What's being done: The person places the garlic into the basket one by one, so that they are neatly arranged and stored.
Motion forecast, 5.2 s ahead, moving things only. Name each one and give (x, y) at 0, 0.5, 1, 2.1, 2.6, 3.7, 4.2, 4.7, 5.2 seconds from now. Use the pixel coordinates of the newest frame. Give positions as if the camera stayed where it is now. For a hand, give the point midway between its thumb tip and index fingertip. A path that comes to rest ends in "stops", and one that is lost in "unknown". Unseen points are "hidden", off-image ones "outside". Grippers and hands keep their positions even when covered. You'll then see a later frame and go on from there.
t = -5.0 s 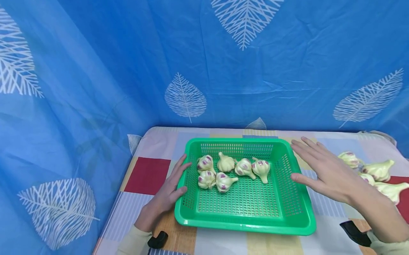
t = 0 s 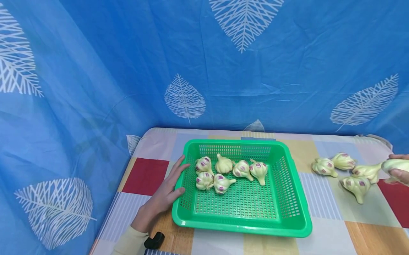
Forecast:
garlic bulb: hidden hidden (338, 162) (257, 184) (247, 184) (236, 185) (235, 186) (235, 196) (235, 196)

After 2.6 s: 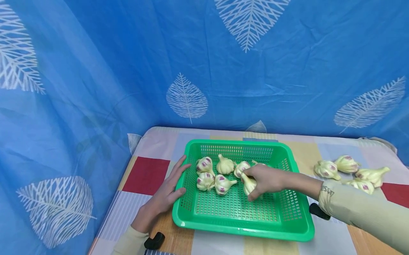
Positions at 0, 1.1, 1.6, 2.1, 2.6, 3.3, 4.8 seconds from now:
garlic bulb: (250, 186) (238, 187) (238, 188) (237, 198) stops
right hand: (248, 193) (237, 192) (237, 188) (239, 175) (247, 161) (279, 166) unknown

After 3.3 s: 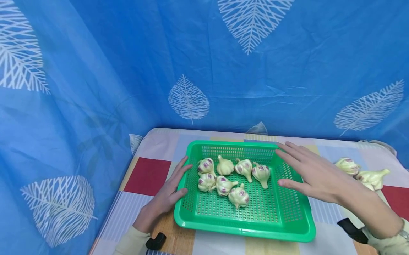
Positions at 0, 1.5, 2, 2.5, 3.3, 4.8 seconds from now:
garlic bulb: (367, 186) (367, 186) (367, 186) (367, 186) (363, 190) (372, 169)

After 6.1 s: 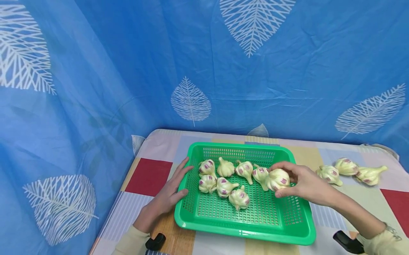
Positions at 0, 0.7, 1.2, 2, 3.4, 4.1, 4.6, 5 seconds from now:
garlic bulb: (278, 180) (259, 195) stops
right hand: (274, 182) (257, 200) (255, 200) (255, 192) (299, 173) (360, 187) (352, 197) (351, 192)

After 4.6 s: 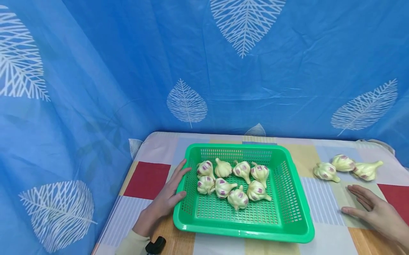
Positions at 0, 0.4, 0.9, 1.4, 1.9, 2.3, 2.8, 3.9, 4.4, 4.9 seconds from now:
garlic bulb: (325, 171) (325, 171) (325, 171) (323, 170) (321, 168) (323, 168) (337, 156) (299, 158) (261, 166) (225, 177)
right hand: (350, 193) (349, 189) (333, 174) (327, 167) (323, 170) (326, 170) (339, 155) (303, 159) (263, 167) (225, 179)

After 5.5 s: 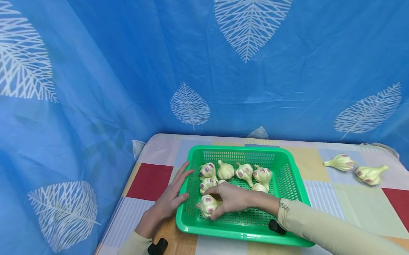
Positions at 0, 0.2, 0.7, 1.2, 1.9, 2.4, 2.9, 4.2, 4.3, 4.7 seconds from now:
right hand: (208, 208) (206, 211) (209, 216) (208, 212) (224, 191) (256, 173) (301, 167) unknown

